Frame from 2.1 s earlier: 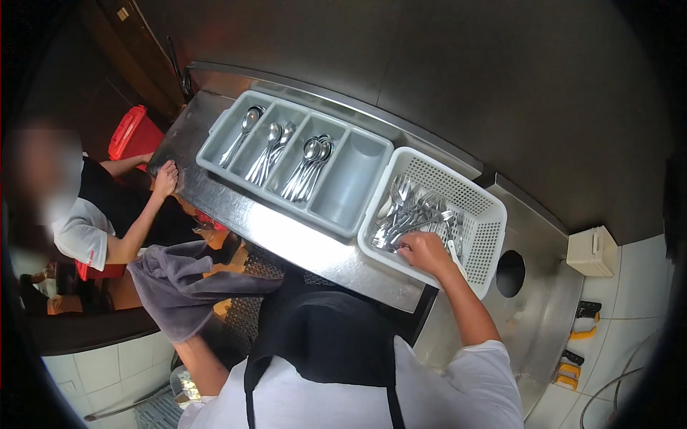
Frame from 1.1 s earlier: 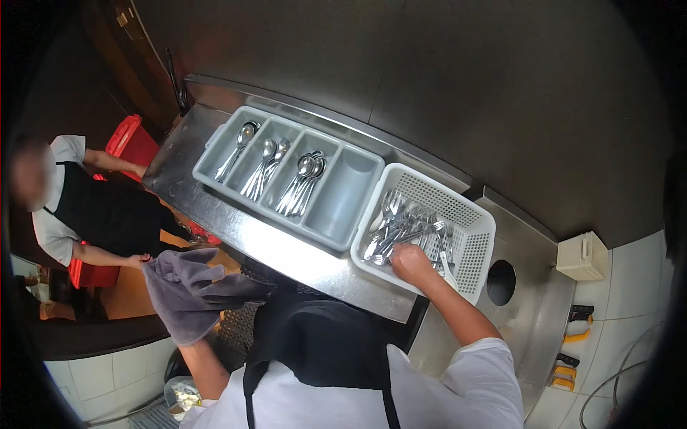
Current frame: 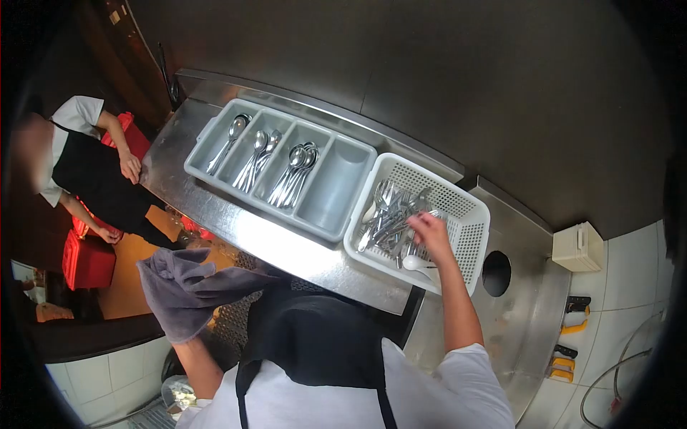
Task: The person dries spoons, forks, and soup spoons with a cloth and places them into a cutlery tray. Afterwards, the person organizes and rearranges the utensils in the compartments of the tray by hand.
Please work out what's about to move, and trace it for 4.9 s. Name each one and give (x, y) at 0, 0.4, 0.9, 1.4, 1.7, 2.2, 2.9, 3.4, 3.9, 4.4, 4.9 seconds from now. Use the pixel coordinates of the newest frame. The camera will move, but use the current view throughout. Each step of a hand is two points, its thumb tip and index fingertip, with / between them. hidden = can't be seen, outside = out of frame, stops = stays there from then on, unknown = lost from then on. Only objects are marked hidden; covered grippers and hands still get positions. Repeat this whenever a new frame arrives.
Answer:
purple-grey cloth: (187, 290) (193, 286) (204, 279) (212, 281) (215, 277) (221, 284) (234, 270) (230, 264) stops
left hand: (188, 266)/(188, 261) (189, 261)/(194, 261) (203, 258)/(201, 252) (180, 251)/(212, 253) (182, 245)/(213, 247) (208, 252)/(227, 254) (197, 236)/(245, 235) (208, 234)/(237, 240) (247, 239)/(247, 231) (220, 230)/(239, 232) (231, 231)/(249, 242)
right hand: (410, 222)/(409, 227) (436, 220)/(435, 219) (437, 237)/(437, 237) (445, 235)/(449, 232) (388, 250)/(391, 247) (389, 242)/(386, 240) (420, 230)/(443, 230) (411, 227)/(432, 225) (414, 224)/(432, 229) (421, 227)/(433, 230) (419, 232)/(429, 230)

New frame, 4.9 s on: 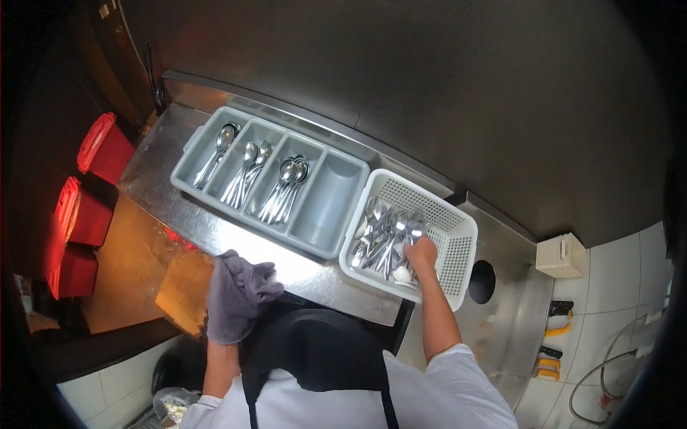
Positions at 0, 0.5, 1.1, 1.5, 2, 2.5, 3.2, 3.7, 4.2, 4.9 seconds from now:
purple-grey cloth: (237, 294) (229, 299) (333, 257) (317, 272) (307, 271) (319, 279) (282, 293) (224, 299) (204, 317) (273, 297)
bunch of steel forks: (413, 241) (432, 243) (414, 227) (329, 229) (314, 249) (335, 259) (297, 274) (214, 288) (135, 305) (267, 271)
left hand: (234, 261)/(252, 271) (234, 269)/(250, 281) (359, 279)/(364, 262) (349, 268)/(354, 250) (322, 237)/(326, 249) (352, 268)/(351, 272) (311, 272)/(313, 284) (219, 272)/(224, 261) (161, 282)/(140, 280) (287, 297)/(281, 301)
right hand: (409, 246)/(419, 244) (428, 241)/(425, 243) (406, 237)/(408, 237) (340, 270)/(351, 237) (334, 300)/(335, 284) (354, 239)/(356, 226) (308, 242)/(312, 229) (285, 322)/(271, 292) (353, 292)/(342, 297) (289, 265)/(283, 258)

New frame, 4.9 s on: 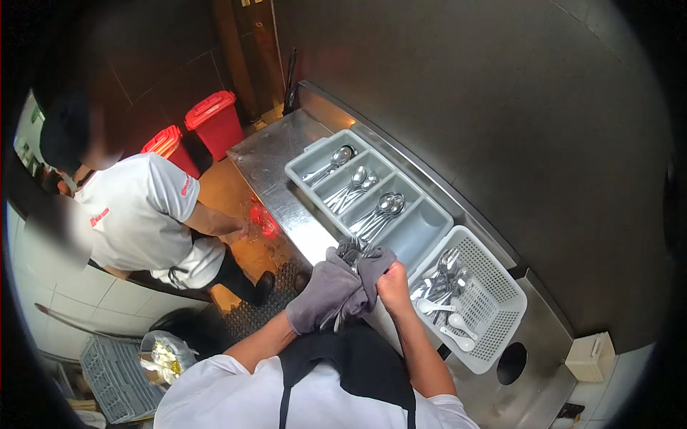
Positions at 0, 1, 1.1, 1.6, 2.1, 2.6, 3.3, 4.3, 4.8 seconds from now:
purple-grey cloth: (341, 286) (338, 275) (333, 274) (323, 263) (328, 256) (315, 250) (264, 243) (306, 250) (308, 246)
bunch of steel forks: (348, 263) (351, 248) (349, 244) (345, 240) (342, 231) (323, 221) (272, 213) (319, 223) (330, 225)
steel fork: hidden (387, 256) (393, 250) (403, 240) (403, 240) (403, 240) (403, 240) (403, 240) hidden
steel fork: hidden hidden hidden hidden (368, 256) (356, 241) hidden hidden hidden
steel fork: hidden hidden hidden hidden hidden hidden hidden (358, 220) (388, 213)
left hand: (353, 292)/(347, 293) (350, 286)/(344, 289) (346, 281)/(340, 283) (332, 275)/(330, 273) (333, 262)/(327, 264) (320, 254)/(315, 256) (274, 244)/(271, 245) (307, 250)/(305, 250) (315, 242)/(312, 241)
right hand: (368, 265)/(365, 259) (386, 249)/(376, 250) (380, 251)/(371, 252) (357, 255)/(359, 251) (395, 247)/(394, 241) (367, 234)/(361, 233) (298, 227)/(297, 222) (364, 235)/(355, 235) (341, 236)/(347, 228)

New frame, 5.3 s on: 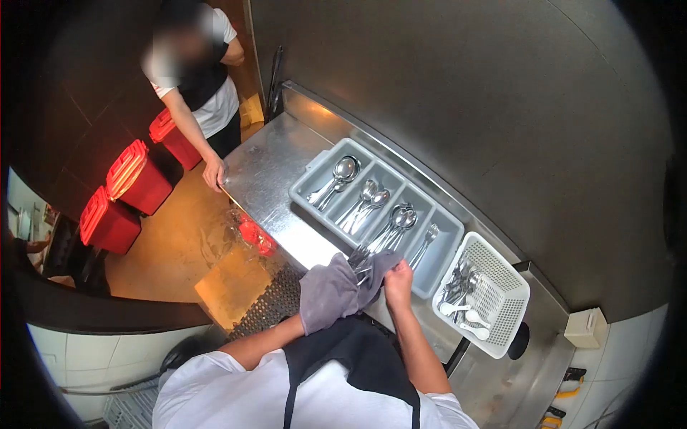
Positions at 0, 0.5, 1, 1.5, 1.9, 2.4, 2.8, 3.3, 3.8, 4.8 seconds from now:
purple-grey cloth: (338, 289) (351, 289) (353, 292) (349, 287) (357, 288) (355, 292) (352, 296) (356, 299) (361, 300) (354, 301)
bunch of steel forks: (357, 263) (362, 262) (371, 270) (368, 265) (368, 262) (382, 269) (378, 272) (377, 272) (368, 271) (363, 271)
steel fork: hidden (384, 273) (418, 252) hidden hidden hidden hidden hidden hidden hidden
steel fork: hidden hidden hidden hidden hidden hidden (387, 277) (386, 288) (427, 262) hidden
left hand: (349, 283)/(343, 285) (356, 291)/(351, 289) (360, 290)/(358, 289) (359, 290)/(354, 289) (366, 289)/(358, 283) (367, 295)/(365, 291) (363, 298)/(361, 296) (364, 299)/(362, 297) (370, 290)/(365, 290) (357, 301)/(357, 297)
right hand: (383, 262)/(382, 255) (391, 267)/(385, 260) (398, 272)/(391, 268) (402, 268)/(402, 261) (399, 271)/(394, 265) (396, 279)/(393, 272) (397, 271)/(395, 265) (406, 278)/(399, 273) stops

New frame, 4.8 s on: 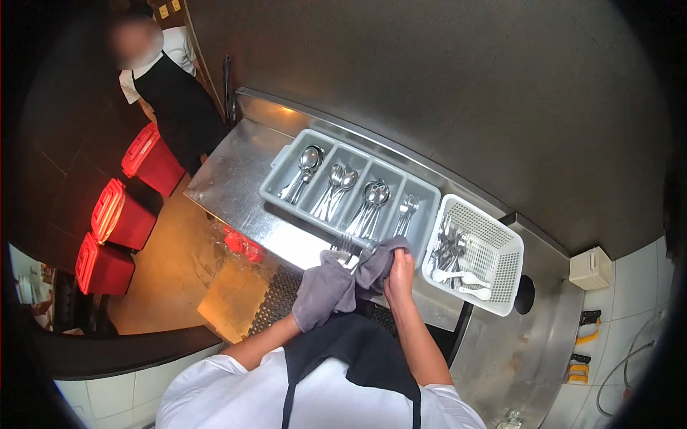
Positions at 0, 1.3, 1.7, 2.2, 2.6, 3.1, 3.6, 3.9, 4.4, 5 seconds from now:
purple-grey cloth: (339, 284) (329, 286) (327, 282) (341, 285) (337, 285) (311, 283) (300, 282) (299, 276) (313, 280) (347, 285)
bunch of steel forks: (341, 252) (343, 257) (333, 252) (358, 252) (360, 248) (309, 249) (296, 245) (293, 242) (325, 249) hidden
steel fork: hidden hidden hidden hidden hidden (329, 253) (321, 240) hidden hidden hidden
left hand: (342, 283)/(341, 279) (341, 274)/(329, 264) (336, 273)/(327, 265) (354, 274)/(345, 268) (349, 272)/(339, 270) (313, 275)/(306, 274) (301, 270)/(294, 270) (305, 275)/(300, 274) (325, 281)/(315, 275) (353, 288)/(354, 275)
right hand: (389, 248)/(383, 244) (361, 257)/(362, 248) (372, 255)/(369, 254) (380, 255)/(373, 251) (363, 258)/(360, 251) (356, 231)/(355, 231) (322, 245)/(315, 243) (318, 219)/(312, 222) (344, 225)/(339, 225) (385, 248)/(377, 248)

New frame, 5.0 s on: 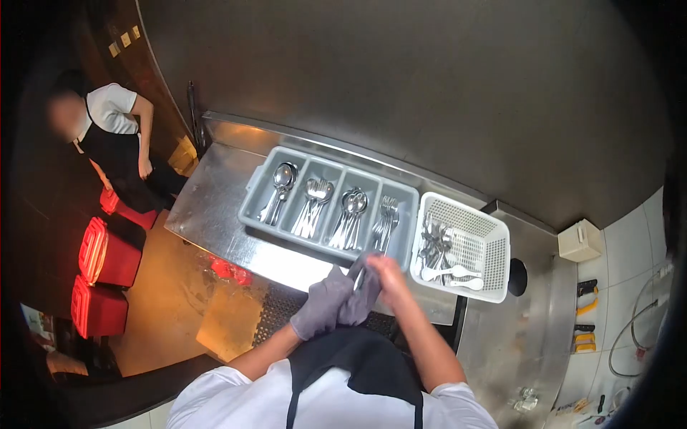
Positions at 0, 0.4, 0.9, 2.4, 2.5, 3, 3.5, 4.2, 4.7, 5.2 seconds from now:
purple-grey cloth: (338, 299) (310, 278) (337, 266) (240, 282) (248, 298) (262, 339) (271, 330) (279, 309) (300, 306) (403, 263)
bunch of steel forks: (435, 249) (435, 249) (435, 249) (435, 249) (435, 249) (435, 249) (435, 249) (437, 243) (465, 251) (468, 251)
left hand: (345, 302)/(344, 289) (232, 245)/(254, 241) (256, 309)/(254, 285) (221, 258)/(220, 255) (221, 263)/(219, 260) (231, 304)/(226, 302) (241, 302)/(236, 301) (262, 285)/(258, 284) (302, 280)/(297, 279) (441, 251)/(436, 246)
right hand: (370, 257)/(363, 258) (415, 244)/(391, 243) (372, 264)/(341, 221) (415, 287)/(411, 286) (436, 272)/(435, 271) (434, 252)/(432, 249) (468, 230)/(465, 236) (436, 246)/(452, 238) (464, 242)/(464, 236) (470, 235)/(465, 225)

